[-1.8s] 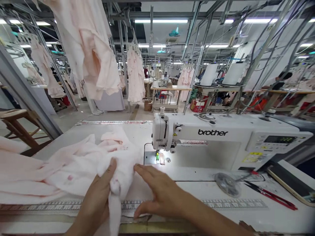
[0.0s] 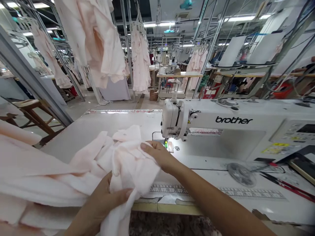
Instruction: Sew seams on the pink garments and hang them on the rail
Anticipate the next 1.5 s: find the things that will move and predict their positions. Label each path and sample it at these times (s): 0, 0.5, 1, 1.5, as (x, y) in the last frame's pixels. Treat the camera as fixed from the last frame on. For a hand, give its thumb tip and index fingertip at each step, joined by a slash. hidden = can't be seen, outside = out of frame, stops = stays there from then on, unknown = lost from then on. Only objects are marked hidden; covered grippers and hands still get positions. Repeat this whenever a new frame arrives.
left hand: (136, 188)/(134, 167) (134, 191)/(131, 170) (137, 185)/(135, 163) (135, 178)/(135, 171)
right hand: (141, 144)/(140, 155) (142, 142)/(144, 152) (141, 143)/(143, 152) (142, 143)/(147, 151)

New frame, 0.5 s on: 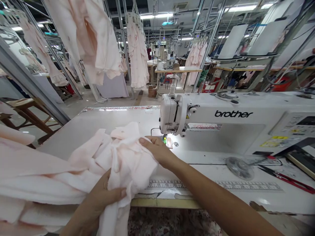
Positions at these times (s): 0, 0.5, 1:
left hand: (132, 188)/(129, 167) (135, 182)/(133, 160) (134, 175)/(133, 168)

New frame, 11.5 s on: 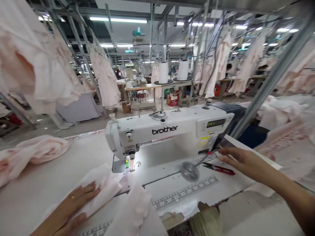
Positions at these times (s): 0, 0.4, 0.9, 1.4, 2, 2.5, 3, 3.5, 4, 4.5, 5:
pink ruffled collar piece: (108, 197) (97, 201) (88, 195) (96, 187) (96, 183) (96, 176) (97, 174) (95, 176) (90, 174) (89, 174) (91, 171)
left hand: (84, 209)/(96, 191) (107, 182)/(113, 175) (116, 188)/(123, 174) (120, 174)/(120, 173) (117, 183)/(129, 173) (117, 173)/(128, 165) (117, 170)/(127, 165) (117, 179)/(130, 172) (116, 170)/(128, 167) (119, 175)/(129, 173) (116, 170)/(127, 166)
right hand: (219, 157)/(217, 153) (136, 221)/(126, 206) (124, 202)/(121, 195) (129, 199)/(126, 192) (130, 191)/(130, 182) (131, 184)/(130, 175) (133, 183)/(130, 171) (134, 182)/(133, 176) (132, 178)/(130, 170) (132, 176)/(128, 171) (131, 182)/(130, 171)

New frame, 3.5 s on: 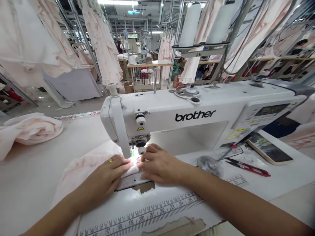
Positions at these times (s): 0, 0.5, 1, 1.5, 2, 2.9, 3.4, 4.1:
pink ruffled collar piece: (91, 169) (85, 165) (84, 166) (87, 161) (85, 162) (69, 196) (69, 189) (74, 186)
left hand: (120, 172)/(136, 165) (118, 161)/(133, 158) (122, 167)/(135, 166) (119, 160)/(132, 156) (117, 158)/(132, 155) (109, 153)/(111, 146) (126, 164)/(124, 164) (123, 172)/(135, 160)
right hand: (141, 178)/(140, 170) (139, 173)/(136, 162) (140, 172)/(133, 164) (138, 177)/(136, 163) (139, 171)/(137, 163) (141, 168)/(137, 164) (138, 185)/(132, 177) (137, 174)/(133, 168)

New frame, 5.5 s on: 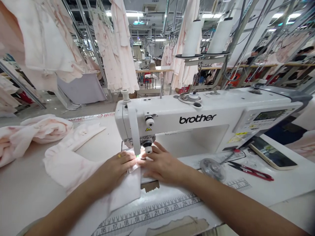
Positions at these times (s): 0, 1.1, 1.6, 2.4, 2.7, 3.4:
pink ruffled collar piece: (86, 176) (87, 170) (91, 170) (106, 198) (114, 200) (116, 200)
left hand: (129, 165)/(143, 160) (126, 158)/(137, 155) unknown
right hand: (144, 174)/(138, 165) (145, 167)/(144, 160) (143, 170)/(142, 164) (143, 186)/(137, 176) (141, 191)/(136, 177) (141, 175)/(136, 167)

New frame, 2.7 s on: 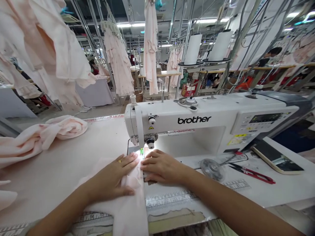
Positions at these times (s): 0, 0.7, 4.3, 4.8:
left hand: (133, 194)/(141, 161) (138, 175)/(145, 160) unknown
right hand: (144, 182)/(140, 171) (145, 170)/(141, 162) outside (119, 189)/(116, 189)

